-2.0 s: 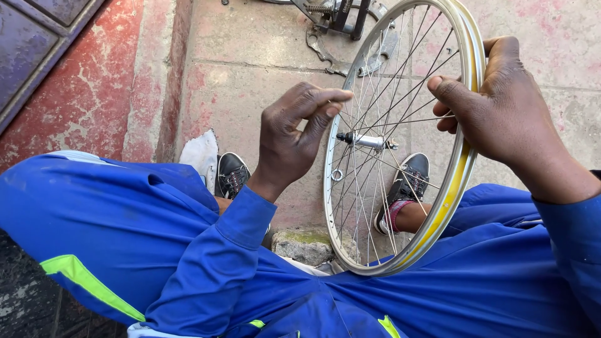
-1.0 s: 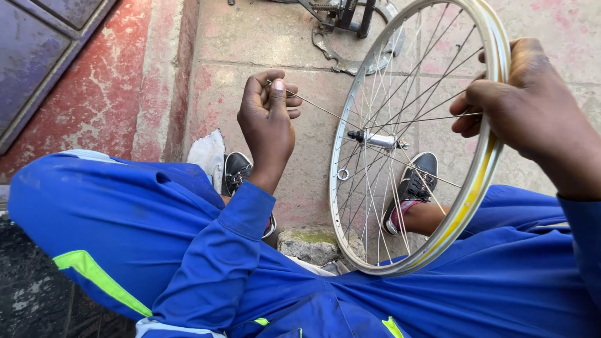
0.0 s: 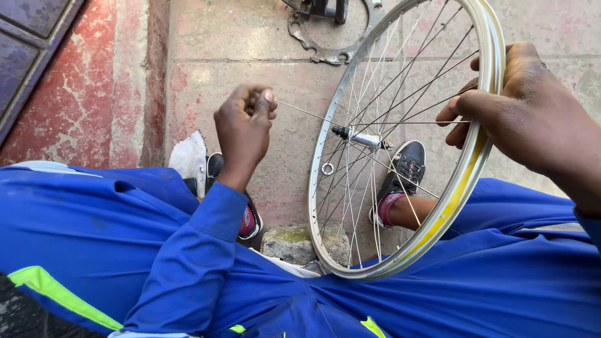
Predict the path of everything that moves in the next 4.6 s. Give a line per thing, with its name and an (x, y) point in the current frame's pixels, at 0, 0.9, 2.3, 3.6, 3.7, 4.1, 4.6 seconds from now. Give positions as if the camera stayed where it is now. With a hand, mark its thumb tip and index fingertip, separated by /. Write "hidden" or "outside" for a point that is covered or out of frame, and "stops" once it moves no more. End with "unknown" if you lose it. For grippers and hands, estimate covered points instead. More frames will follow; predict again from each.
silver spoked bicycle wheel: (394, 137) (360, 130) (346, 126) (272, 110) (272, 112) (269, 106) (252, 82)
yellow rim tape: (470, 169) (401, 138) (376, 124) (249, 91) (261, 125) (267, 103) (253, 43)
thin metal spoke: (308, 113) (318, 125) (351, 128) (466, 41) (461, 30) (425, 65) (403, 59)
left hand: (269, 96)/(270, 93) (290, 124)/(295, 116) (306, 132)/(307, 121) (255, 92)/(267, 73) (266, 87)/(261, 33) (296, 108)/(297, 134) (279, 60)/(259, 38)
right hand: (466, 101)/(480, 66) (401, 72)/(405, 64) (359, 134)/(356, 123) (480, 45)/(467, 26) (495, 39)/(471, 26) (423, 73)/(405, 72) (368, 119)/(360, 114)

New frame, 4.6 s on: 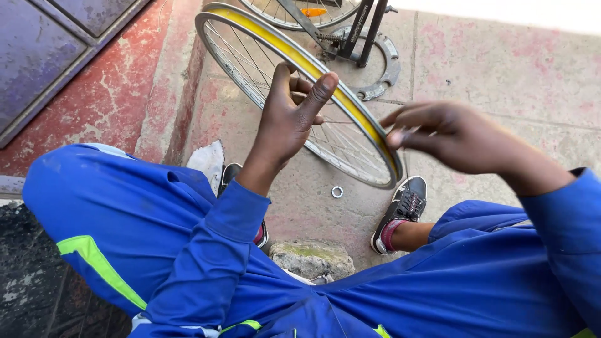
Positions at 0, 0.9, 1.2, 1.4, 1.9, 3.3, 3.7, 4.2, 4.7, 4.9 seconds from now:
silver spoked bicycle wheel: (299, 99) (344, 103) (345, 114) (347, 110) (347, 104) (343, 108) (348, 109) (342, 118) (326, 130) (327, 126)
yellow rim tape: (305, 68) (369, 89) (363, 95) (363, 94) (355, 91) (350, 98) (359, 106) (358, 119) (352, 133) (350, 129)
thin metal spoke: (430, 95) (397, 82) (440, 70) (433, 61) (435, 64) (407, 76) (399, 83) (384, 84) (387, 82) (397, 79)
left hand: (331, 83)/(306, 64) (375, 177)/(369, 152) (357, 150)/(361, 114) (358, 147)/(360, 116) (357, 152)/(339, 105) (356, 154)/(339, 111) (364, 163)/(340, 135) (354, 153)/(346, 132) (365, 164)/(359, 144) (364, 152)/(353, 139)
right hand: (394, 141)/(385, 137) (419, 38)/(400, 61) outside/(500, 8) (449, 36)/(443, 48) (407, 83)/(389, 101) (389, 90)/(372, 112) (393, 94)/(384, 116) (384, 92)/(383, 121) (382, 86)/(381, 119) (394, 79)/(382, 109)

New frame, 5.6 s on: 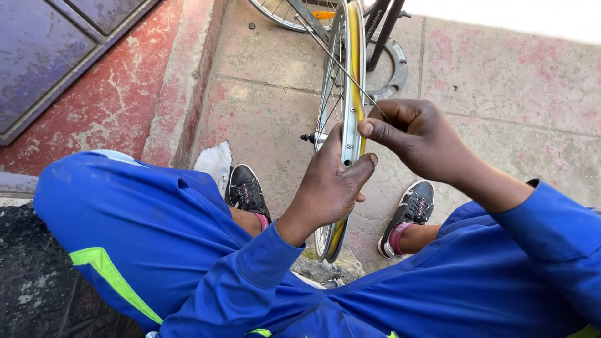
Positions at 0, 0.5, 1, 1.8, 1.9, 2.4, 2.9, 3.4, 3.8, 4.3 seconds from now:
silver spoked bicycle wheel: (342, 133) (343, 133) (301, 129) (330, 130) (332, 131) (321, 128) (315, 135) (327, 131) (323, 141) (333, 149)
yellow rim tape: (361, 117) (372, 124) (376, 137) (363, 183) stops
thin metal spoke: (346, 72) (355, 79) (362, 97) (371, 120) (382, 121) hidden hidden hidden hidden hidden
left hand: (371, 158)/(356, 126) (379, 153)/(366, 135) (314, 110)/(311, 123) (370, 137)/(354, 142) (360, 129)/(355, 139) (313, 102)/(340, 108) (298, 101)/(325, 115) (310, 97)/(327, 124) (320, 115)/(340, 107) (341, 113)/(341, 113)
right hand: (359, 128)/(372, 147) (368, 137)/(383, 149) (406, 175)/(415, 178) (350, 142)/(344, 155) (363, 141)/(361, 154) (373, 142)/(373, 157) (356, 168)/(355, 163) (324, 148)/(328, 144) (323, 144)/(325, 148) (363, 118)/(366, 111)

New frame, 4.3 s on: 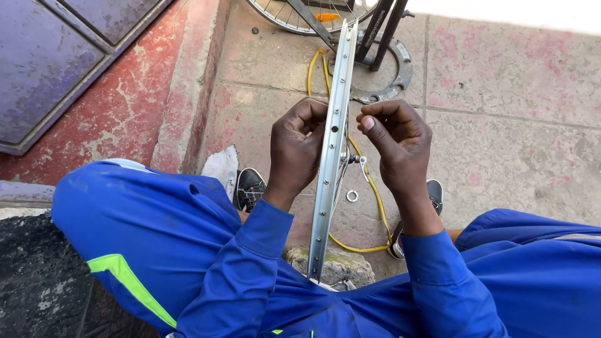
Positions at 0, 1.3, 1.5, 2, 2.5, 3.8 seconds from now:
silver spoked bicycle wheel: (332, 152) (330, 159) (331, 159) (333, 159) (328, 165) (333, 163)
left hand: (340, 116)/(340, 116) (332, 127)/(340, 101) (332, 130)/(341, 102) (326, 140)/(336, 119) (322, 122)/(316, 107) (332, 128)/(328, 127)
right hand: (362, 120)/(365, 113) (338, 127)/(333, 120) (337, 124)/(331, 115) (335, 136)/(327, 112) (323, 141)/(320, 113) (341, 138)/(340, 121)

